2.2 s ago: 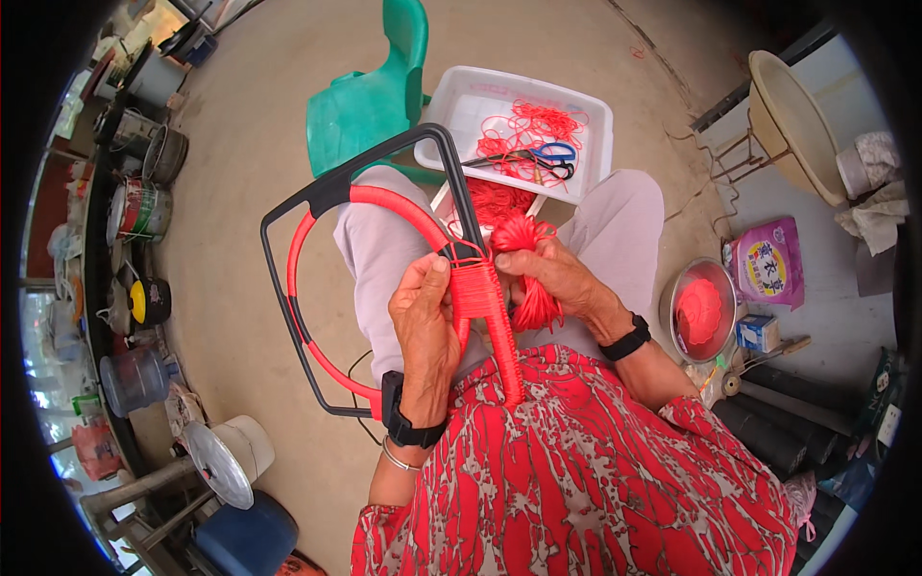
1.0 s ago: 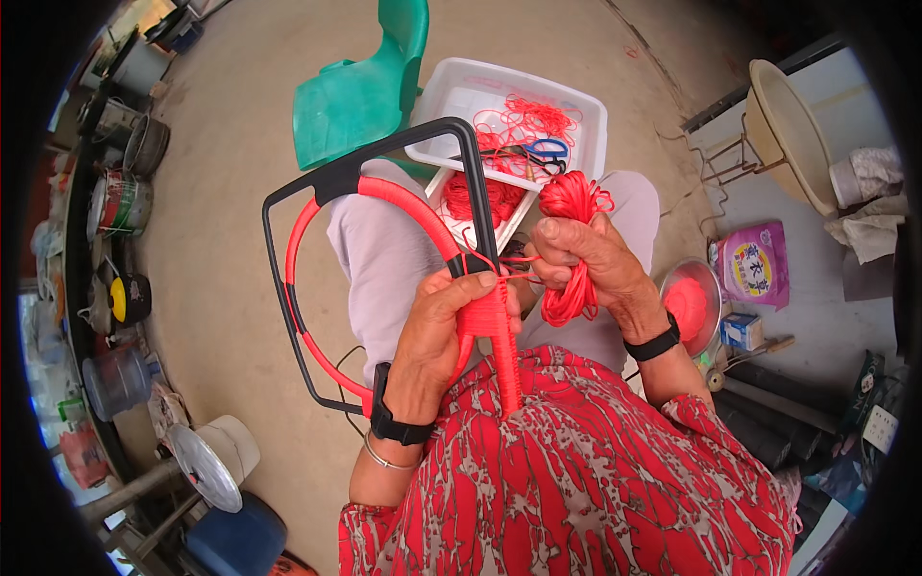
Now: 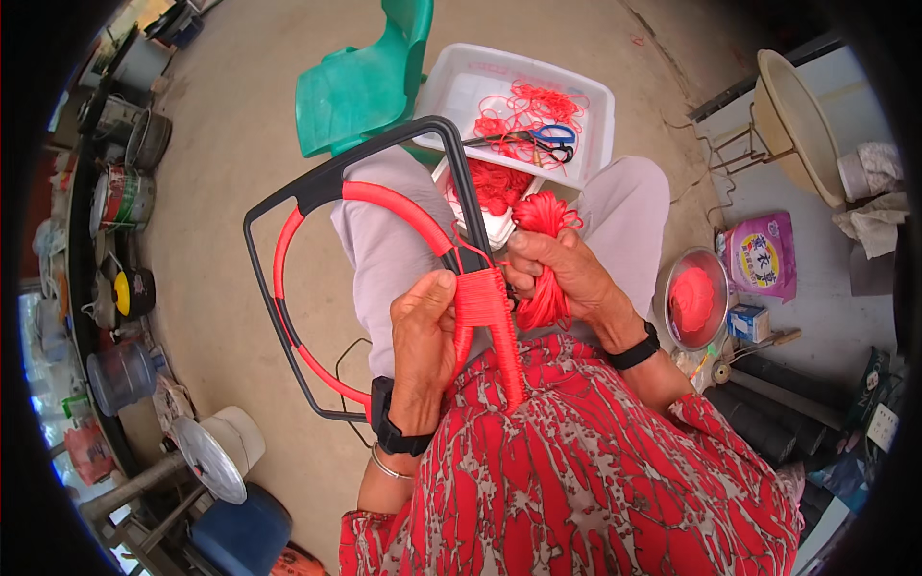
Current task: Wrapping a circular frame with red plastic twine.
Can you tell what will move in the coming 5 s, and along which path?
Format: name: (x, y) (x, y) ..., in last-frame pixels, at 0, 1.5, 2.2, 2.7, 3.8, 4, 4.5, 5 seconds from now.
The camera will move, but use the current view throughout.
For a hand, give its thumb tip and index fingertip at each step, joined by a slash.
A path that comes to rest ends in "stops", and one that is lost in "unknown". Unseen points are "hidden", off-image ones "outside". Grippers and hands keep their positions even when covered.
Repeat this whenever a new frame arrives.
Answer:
black metal frame with red-wrapped ring: (375, 284) (371, 283) (369, 287) (368, 292) (371, 291) (378, 283) (370, 270) (391, 258)
bundle of red plastic twine: (543, 259) (524, 269) (529, 278) (530, 276) (559, 257) (581, 256) (772, 194) (561, 205)
left hand: (444, 272)/(470, 274) (431, 270)/(450, 264) (432, 273)/(458, 271) (453, 287)/(470, 288) (438, 270)/(451, 269) (435, 269)/(448, 270) (424, 287)/(443, 279) (437, 288)/(457, 282)
right hand: (519, 235)/(533, 251) (490, 263)/(497, 275) (494, 268)/(509, 286) (496, 269)/(510, 285) (547, 221)/(532, 236) (569, 240)/(564, 235) (790, 170)/(764, 145) (558, 219)/(549, 192)

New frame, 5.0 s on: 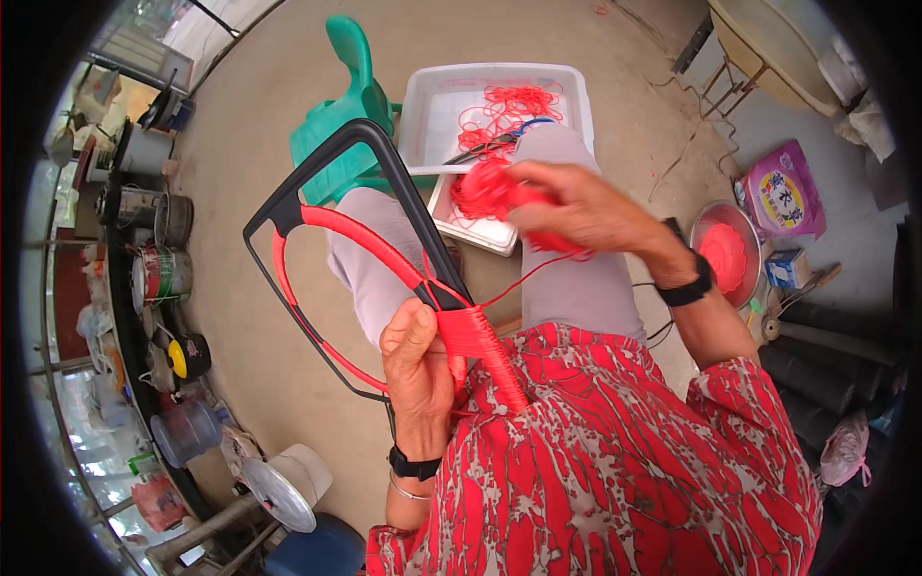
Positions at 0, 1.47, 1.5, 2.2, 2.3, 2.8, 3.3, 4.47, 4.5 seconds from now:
black metal frame with red-wrapped ring: (367, 291) (397, 283) (396, 283) (393, 289) (396, 288) (396, 284) (389, 290) (382, 291) (382, 291)
bundle of red plastic twine: (519, 202) (501, 161) (500, 169) (415, 236) (410, 230) (407, 243) (408, 257) (570, 185) (571, 182)
left hand: (413, 309)/(433, 299) (428, 299)/(434, 286) (425, 304)/(430, 288) (443, 295)/(433, 263) (435, 296)/(419, 257) (427, 285)/(416, 258) (447, 290)/(454, 261) (432, 262)/(450, 246) (433, 263)/(452, 248)
right hand: (515, 216)/(508, 192) (493, 183)/(503, 163) (494, 185)/(506, 169) (431, 248)/(419, 243) (422, 259)/(416, 256) (510, 233)/(503, 230) (464, 279)/(453, 267) (617, 174)/(605, 132) (636, 161)/(616, 119)

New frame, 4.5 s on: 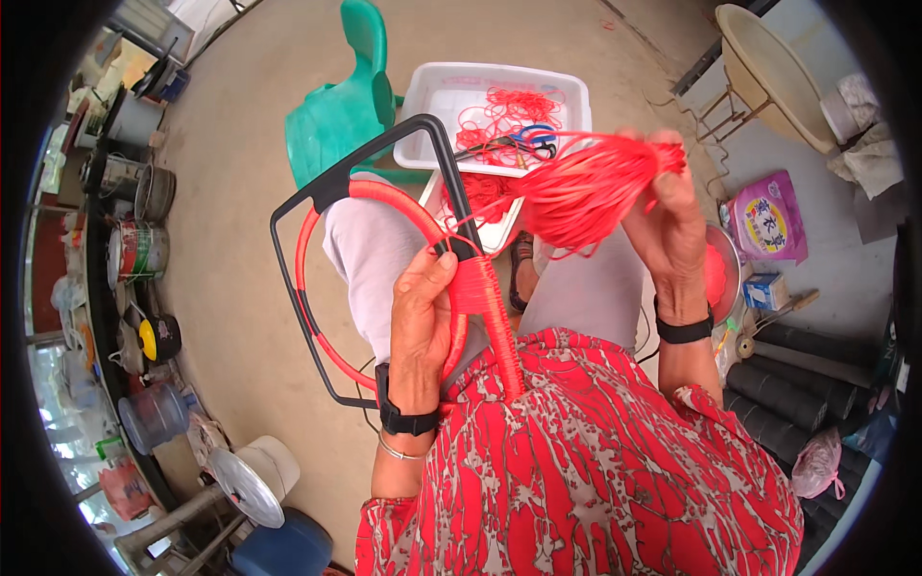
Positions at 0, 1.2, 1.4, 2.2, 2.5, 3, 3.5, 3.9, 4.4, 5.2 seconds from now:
bundle of red plastic twine: (596, 187) (556, 251) (562, 255) (593, 239) (597, 241) (598, 232) (620, 244) (625, 246) (474, 240) (513, 232)
left hand: (443, 253)/(461, 240) (435, 278)/(427, 269) (436, 277)/(432, 266) (434, 264)/(426, 252) (431, 255)/(442, 245) (470, 251)/(498, 254) (461, 262)/(494, 266) (469, 259)/(487, 264) (482, 253)/(491, 246) (479, 252)/(491, 250)
right hand: (661, 175)/(645, 134) (522, 244)/(525, 248) (528, 249)/(534, 252) (568, 220)/(564, 230) (593, 202)/(589, 220) (579, 196)/(579, 220) (613, 213)/(610, 233) (609, 220)/(603, 238) (480, 244)/(503, 227) (484, 225)/(487, 216)

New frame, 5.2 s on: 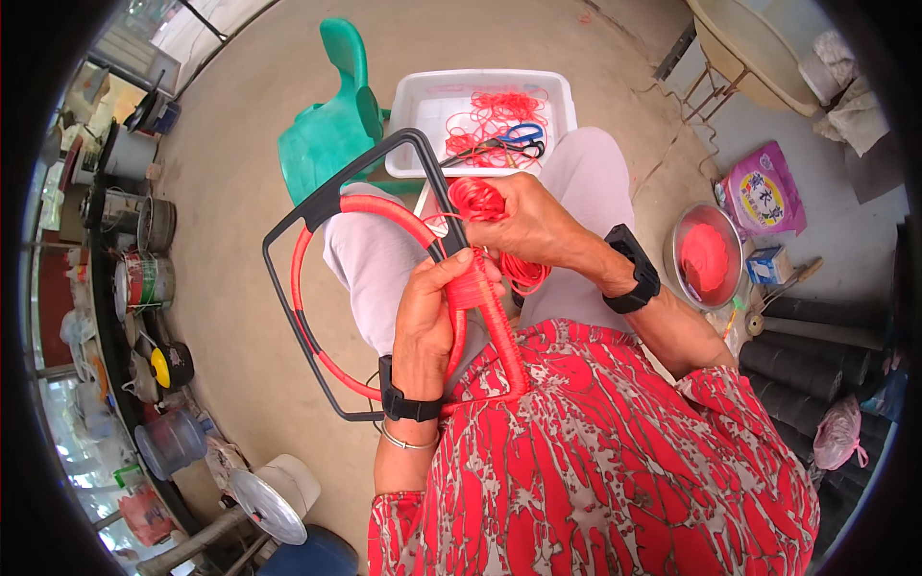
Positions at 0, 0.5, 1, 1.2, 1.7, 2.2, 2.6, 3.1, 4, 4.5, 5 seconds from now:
bundle of red plastic twine: (497, 230) (526, 246) (540, 256) (542, 250) (537, 248) (575, 216) (588, 160) (702, 124) (509, 291) (427, 280) (384, 287)
left hand: (466, 253)/(479, 251) (452, 262)/(466, 258) (433, 266)/(455, 264) (429, 259)/(457, 260) (436, 261)/(454, 263) (406, 262)/(428, 254) (423, 269)/(383, 244) (571, 310)/(575, 286) (399, 274)/(408, 269) (424, 285)/(417, 289) (384, 291)/(374, 299)
right hand: (468, 226)/(470, 217) (482, 255)/(492, 247) (501, 251)/(515, 272) (501, 245)/(516, 262) (496, 258)/(490, 256) (538, 200)/(545, 212) (555, 125)/(575, 170) outside/(729, 25) (528, 295)/(512, 285) (442, 297)/(423, 278) (453, 232)/(447, 215)

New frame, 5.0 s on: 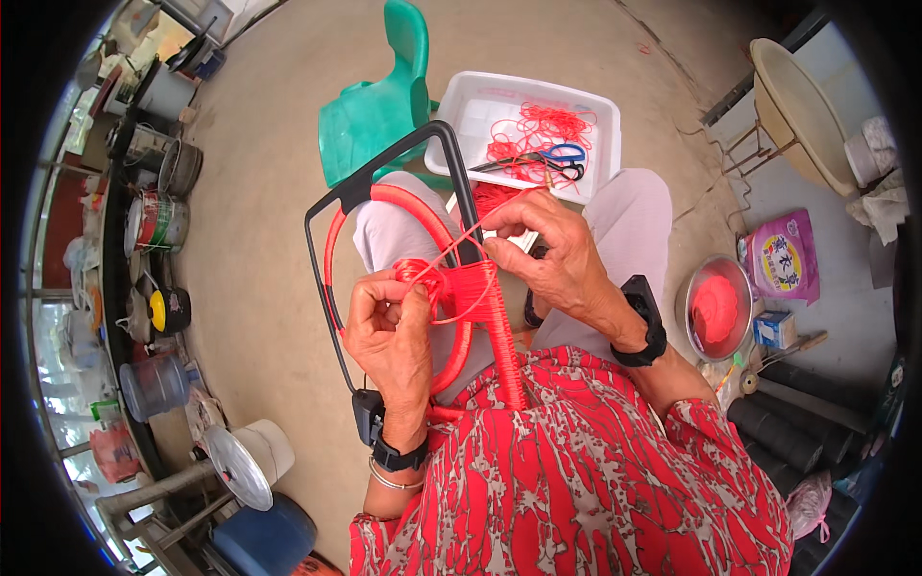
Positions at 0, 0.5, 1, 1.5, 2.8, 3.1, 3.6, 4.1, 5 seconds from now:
black metal frame with red-wrapped ring: (403, 279) (403, 279) (403, 279) (403, 279) (398, 278) (400, 280) (406, 275) (404, 274) (368, 293)
bundle of red plastic twine: (419, 285) (459, 278) (636, 209) (745, 201) (576, 268) (584, 268) (599, 269) (594, 272) (491, 237)
left hand: (418, 288)/(407, 295) (450, 293)/(439, 297) (456, 270)/(445, 265) (417, 277)/(421, 267) (451, 264)/(486, 261) (460, 266)/(491, 264) (493, 278)/(503, 270) (495, 269)/(498, 274) (490, 252)/(490, 243)
right hand: (497, 246)/(494, 228) (472, 294)/(449, 252) (671, 191)/(636, 165) (742, 171)/(744, 174) (557, 248)/(568, 275) (569, 253)/(585, 282) (579, 255)/(598, 291) (571, 261)/(590, 291) (479, 237)/(492, 228)

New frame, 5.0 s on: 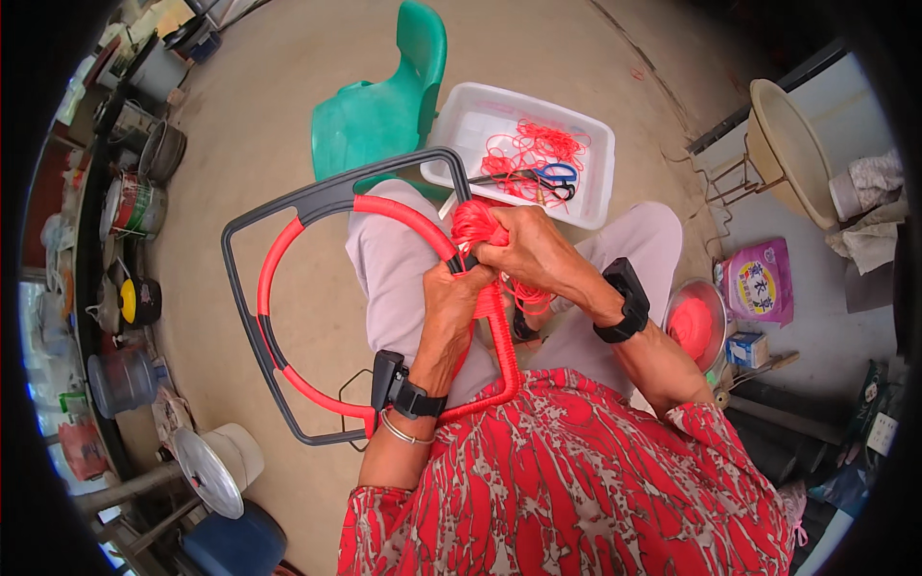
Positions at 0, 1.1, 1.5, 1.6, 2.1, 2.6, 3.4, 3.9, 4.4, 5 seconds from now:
black metal frame with red-wrapped ring: (367, 300) (385, 301) (385, 300) (387, 299) (392, 300) (401, 303) (395, 296) (389, 294) (392, 294) (401, 288)
bundle of red plastic twine: (497, 251) (522, 246) (518, 241) (516, 233) (511, 227) (499, 215) (552, 275) (550, 269) (445, 301) (646, 214)
left hand: (492, 265)/(492, 256) (486, 282)/(495, 269) (482, 266)/(492, 265) (485, 264)/(494, 266) (491, 266)/(499, 270) (480, 264)/(488, 270) (468, 261)/(481, 271) (423, 270)/(453, 265) (442, 318)/(440, 269) (429, 315)/(440, 275)
right hand: (485, 249)/(497, 241) (499, 226)/(499, 232) (494, 231)/(493, 227) (491, 230)/(491, 219) (478, 219)/(485, 208) (468, 194)/(482, 205) (534, 253)/(530, 258) (540, 268)/(532, 242) (471, 304)/(474, 285) (644, 198)/(632, 183)

